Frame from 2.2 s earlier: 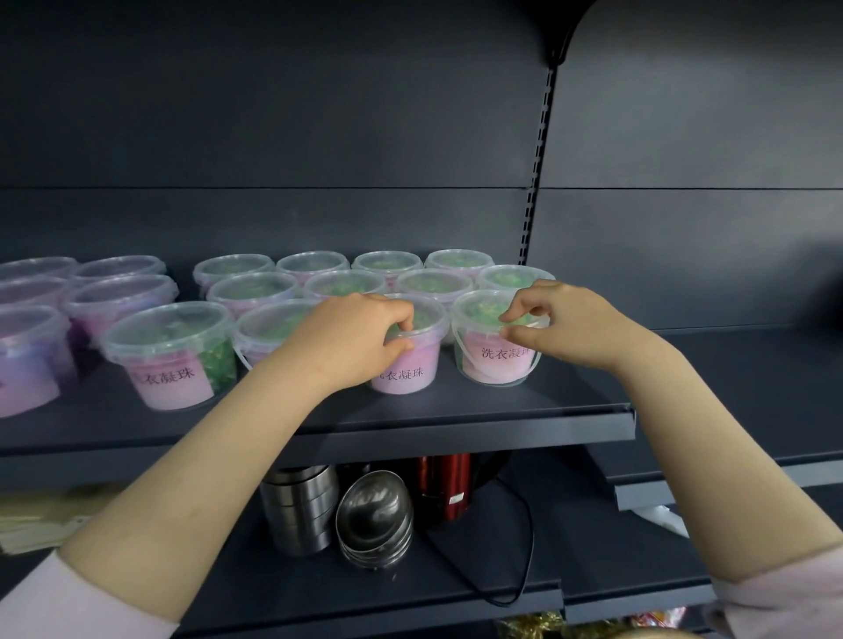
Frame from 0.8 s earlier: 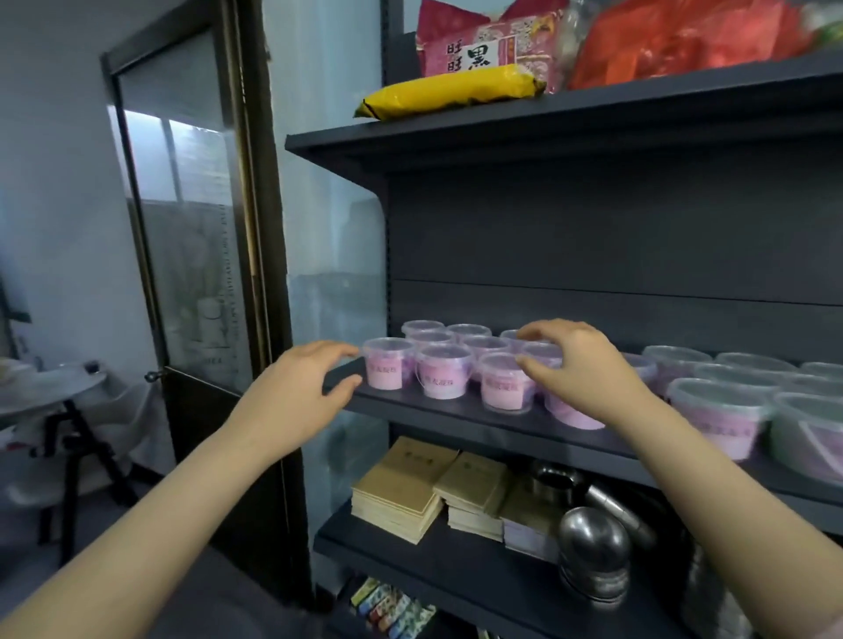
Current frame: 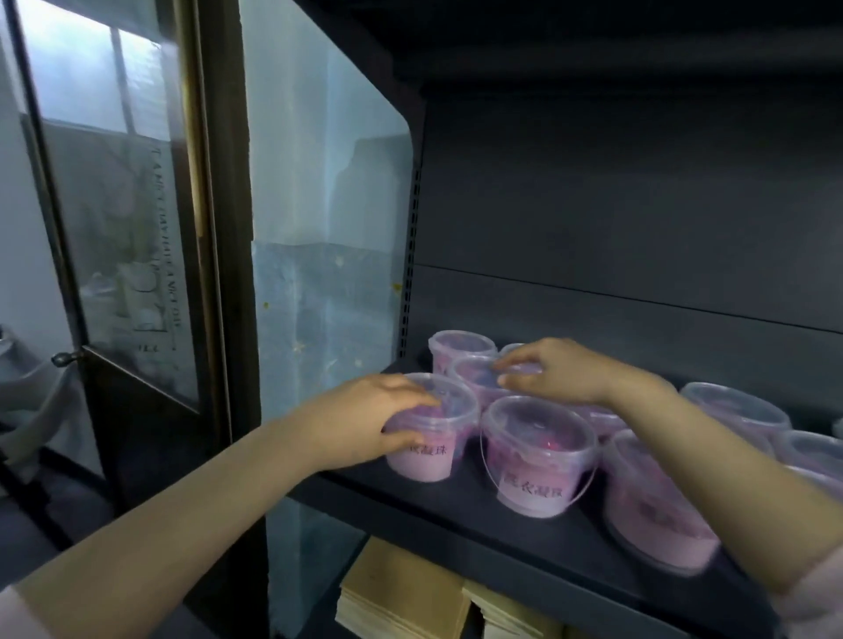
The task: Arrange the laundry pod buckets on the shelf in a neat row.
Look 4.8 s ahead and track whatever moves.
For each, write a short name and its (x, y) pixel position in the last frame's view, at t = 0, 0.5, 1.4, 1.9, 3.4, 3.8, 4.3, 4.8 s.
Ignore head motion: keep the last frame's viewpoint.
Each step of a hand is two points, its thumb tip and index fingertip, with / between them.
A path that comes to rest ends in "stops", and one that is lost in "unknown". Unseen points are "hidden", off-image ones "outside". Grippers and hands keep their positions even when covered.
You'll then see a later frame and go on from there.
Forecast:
purple laundry pod bucket: (428, 427) (381, 419) (384, 427) (398, 426) (388, 418) stops
purple laundry pod bucket: (481, 379) (441, 388) (438, 368) stops
purple laundry pod bucket: (537, 455) (537, 455) (537, 455) (523, 452) (514, 471) (514, 471) (498, 460) (488, 462)
purple laundry pod bucket: (595, 419) (561, 404) (497, 375) (503, 379) (505, 389) (508, 392) (521, 388) (521, 388)
purple laundry pod bucket: (659, 507) (659, 507) (659, 507) (659, 507) (659, 507) (659, 507) (659, 507) (641, 489)
left hand: (430, 441)/(446, 395) (341, 419)/(379, 380) (335, 412)/(367, 394) (355, 415)/(371, 403) (457, 370)/(471, 366) (455, 371)/(470, 367) (456, 374)/(466, 375) (531, 431)/(554, 392)
right hand: (498, 378)/(490, 367) (449, 389)/(437, 372) (466, 384)/(462, 384) (484, 447)/(485, 424) (496, 393)/(494, 382) (492, 390)/(488, 370) (470, 450)/(468, 405) (633, 460)/(613, 444)

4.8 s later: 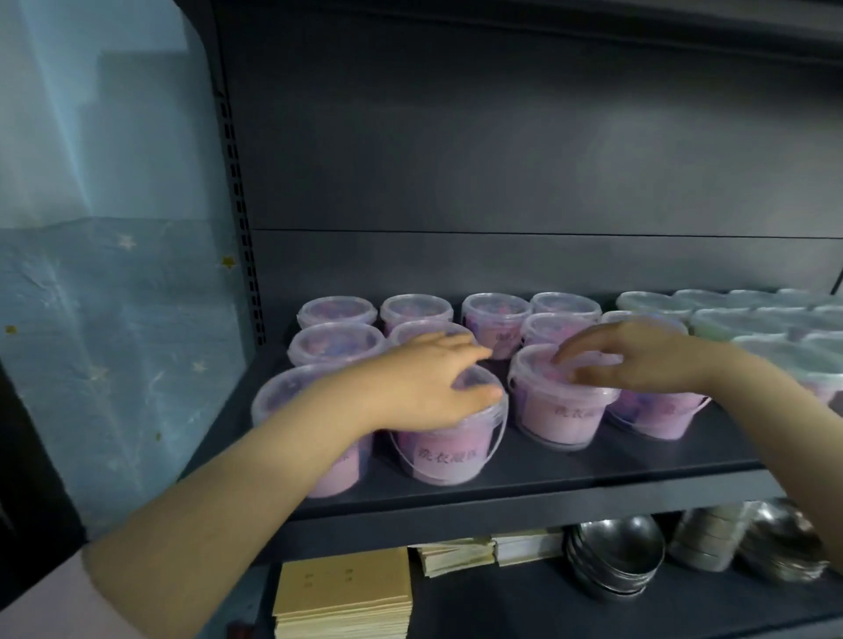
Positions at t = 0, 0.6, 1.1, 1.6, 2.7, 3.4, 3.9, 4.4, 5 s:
purple laundry pod bucket: (562, 397) (585, 421) (584, 414) (584, 414) (584, 414) (616, 424) (599, 426) (572, 419) (579, 422)
purple laundry pod bucket: (558, 331) (558, 331) (553, 344) (521, 346) (526, 339) stops
purple laundry pod bucket: (659, 406) (659, 406) (659, 406) (659, 406) (669, 387) (670, 407) stops
purple laundry pod bucket: (645, 324) (645, 324) (645, 324) (645, 324) (645, 324) (645, 324) (645, 324) (643, 337) (606, 337)
left hand: (500, 385)/(493, 339) (518, 382)/(501, 354) (484, 353)/(466, 335) (482, 355)/(464, 334) (586, 347)/(574, 333) (627, 380)/(613, 359) (618, 375)/(591, 343) (582, 349)/(560, 326) (586, 350)/(564, 333)
right hand: (567, 377)/(548, 369) (595, 406)/(559, 390) (555, 325)/(549, 336) (525, 331)/(512, 336) (687, 357)/(651, 341) (731, 415)/(665, 379) (712, 357)/(661, 326) (656, 309)/(637, 326) (617, 297)/(593, 309)

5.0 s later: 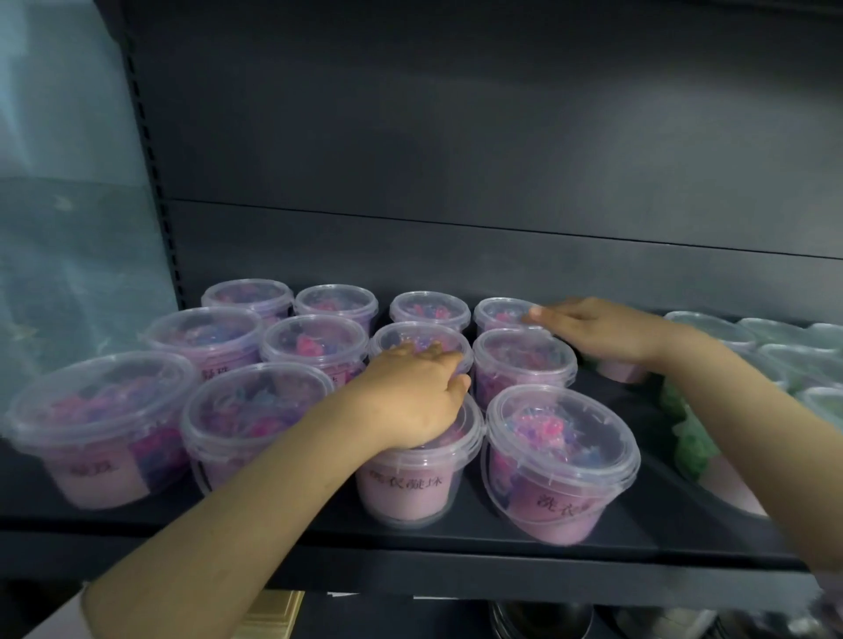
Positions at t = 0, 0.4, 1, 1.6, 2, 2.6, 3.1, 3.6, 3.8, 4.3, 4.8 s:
purple laundry pod bucket: (415, 461) (415, 460) (413, 458) (409, 456) (406, 437) stops
purple laundry pod bucket: (560, 462) (560, 462) (560, 462) (551, 460) (546, 457) (547, 468) (554, 456) (551, 456) (551, 463) (546, 467) (520, 456)
green laundry pod bucket: (731, 464) (731, 464) (731, 464) (731, 464) (731, 464) (763, 454) (744, 466) (689, 462) (682, 466) stops
green laundry pod bucket: (723, 363) (723, 363) (723, 363) (723, 363) (723, 363) (723, 363) (723, 363) (723, 363) (723, 363) (731, 404) (694, 383)
left hand: (467, 370)/(462, 344) (465, 367)/(462, 338) (464, 368)/(460, 340) (463, 366)/(459, 339) (466, 356)/(465, 335) (647, 419)/(610, 412) (656, 424)/(623, 422) (647, 421)/(613, 423) (650, 427)/(614, 425) (623, 400)/(591, 435) (567, 369)/(552, 353)
right hand: (526, 307)/(519, 319) (499, 297)/(492, 321) (510, 285)/(502, 309) (568, 491)/(526, 423) (556, 481)/(522, 414) (750, 428)/(727, 412) (765, 466)/(723, 427) (711, 467)/(676, 427) (711, 476)/(674, 435) (742, 403)/(706, 367) (730, 368)/(708, 372)

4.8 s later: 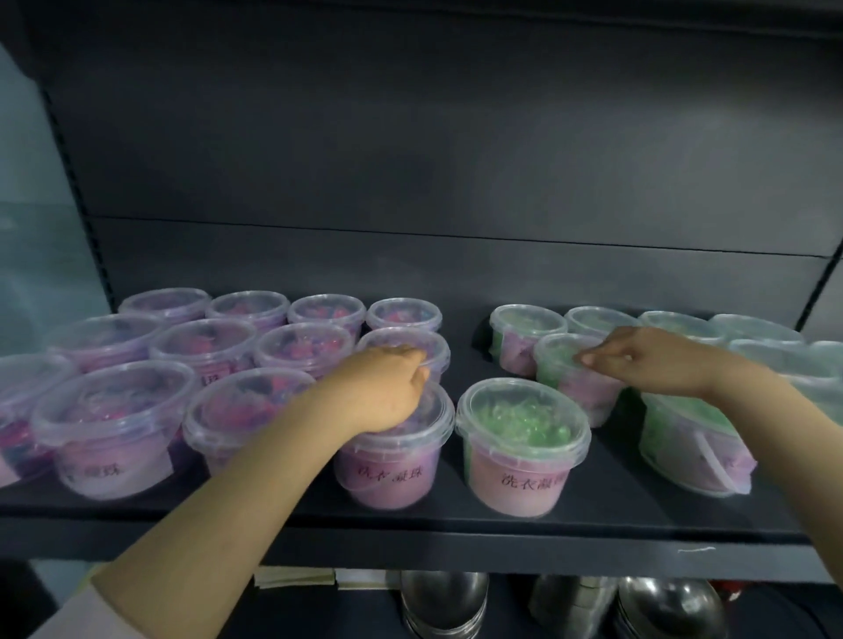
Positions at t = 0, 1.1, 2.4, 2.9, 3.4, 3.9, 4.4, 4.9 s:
green laundry pod bucket: (520, 445) (520, 445) (520, 445) (512, 445) (505, 450) (521, 442) (537, 442) (527, 439)
green laundry pod bucket: (580, 377) (500, 367) (488, 364) (496, 358) stops
green laundry pod bucket: (526, 337) (518, 329) (476, 322) stops
green laundry pod bucket: (698, 444) (698, 444) (698, 444) (698, 444) (698, 444) (715, 441) (705, 436) (647, 452)
left hand: (422, 364)/(423, 352) (427, 365)/(424, 351) (423, 366)/(421, 354) (421, 367)/(419, 347) (476, 356)/(479, 344) (556, 446)/(546, 423) (570, 437)/(559, 418) (567, 434)/(557, 425)
right hand: (580, 360)/(574, 365) (509, 314)/(518, 322) (474, 345)/(465, 342) (501, 433)/(482, 406) (588, 398)/(571, 376) (727, 443)/(716, 424) (718, 445)/(698, 414) (665, 467)/(648, 428)

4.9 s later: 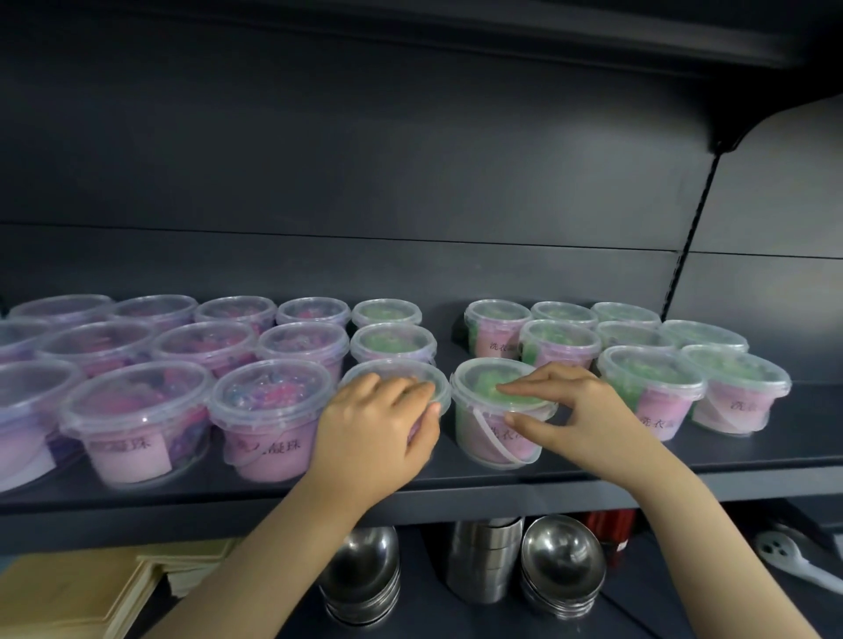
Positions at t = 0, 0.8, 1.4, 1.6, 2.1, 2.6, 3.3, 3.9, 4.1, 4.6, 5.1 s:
green laundry pod bucket: (398, 408) (388, 415) (388, 416) (389, 417) (391, 426) (396, 430) (400, 428) (389, 429) stops
green laundry pod bucket: (561, 344) (561, 344) (561, 344) (561, 344) (555, 356) (506, 349) (474, 349) (466, 346) (475, 349) stops
green laundry pod bucket: (497, 327) (497, 327) (497, 327) (497, 327) (497, 327) (497, 327) (497, 327) (497, 327) (498, 326) (470, 318) (451, 315)
left hand: (426, 400)/(424, 394) (420, 401)/(420, 398) (422, 401)/(415, 405) (428, 401)/(424, 394) (426, 337)/(429, 339) (426, 348)/(421, 360) (426, 349)/(420, 354) (421, 349)/(419, 338) (423, 351)/(416, 346) (422, 353)/(414, 358) (421, 352)/(412, 353)
right hand: (507, 421)/(497, 391) (509, 431)/(497, 400) (504, 417)/(502, 400) (502, 421)/(503, 405) (544, 333)/(538, 331) (506, 355)/(494, 357) (472, 364)/(456, 357) (465, 362)/(449, 357) (473, 311)/(464, 306) (482, 318)/(474, 325) (459, 318)/(452, 320)

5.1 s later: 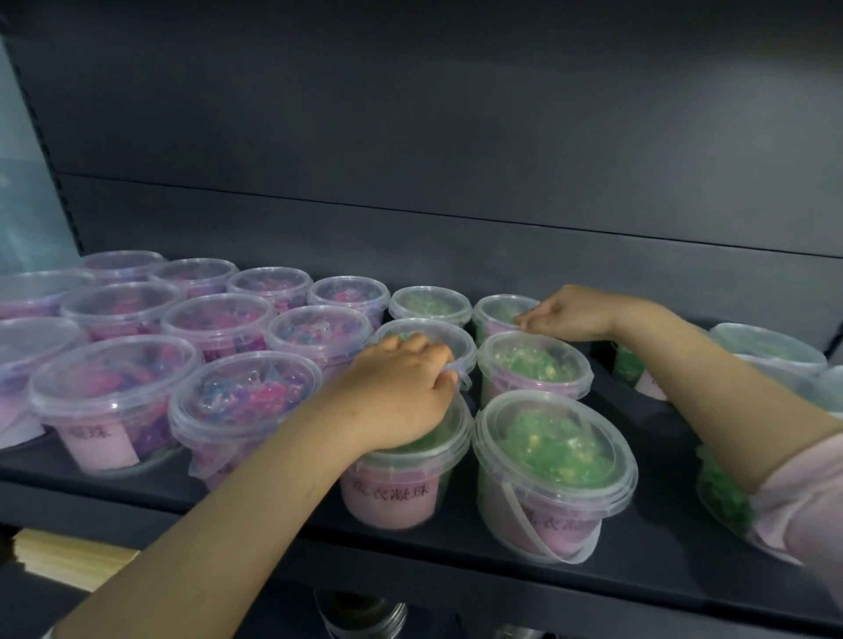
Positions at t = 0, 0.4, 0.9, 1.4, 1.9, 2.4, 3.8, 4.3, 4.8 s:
green laundry pod bucket: (399, 464) (399, 461) (406, 459) (409, 448) (387, 447) stops
green laundry pod bucket: (552, 474) (552, 474) (552, 474) (548, 474) (540, 493) (540, 493) (561, 482) (557, 491) (550, 485)
green laundry pod bucket: (751, 498) (751, 498) (751, 498) (751, 498) (751, 498) outside (721, 520) (716, 517) (710, 505)
green laundry pod bucket: (784, 394) (784, 394) (784, 394) (784, 394) (784, 394) (784, 394) (784, 394) (784, 394) (791, 417)
left hand: (454, 367)/(446, 364) (452, 365)/(447, 363) (455, 368)/(448, 358) (454, 362)/(446, 347) (464, 343)/(467, 311) (655, 450)/(645, 381) (621, 485)/(600, 454) (643, 508)/(603, 461) (659, 432)/(620, 341)
right hand: (519, 324)/(512, 324) (519, 347)/(509, 348) (537, 361)/(515, 347) (548, 495)/(524, 434) (558, 462)/(539, 406) (817, 486)/(785, 408) (753, 567)/(706, 492) (754, 576)/(707, 493) outside/(804, 374)

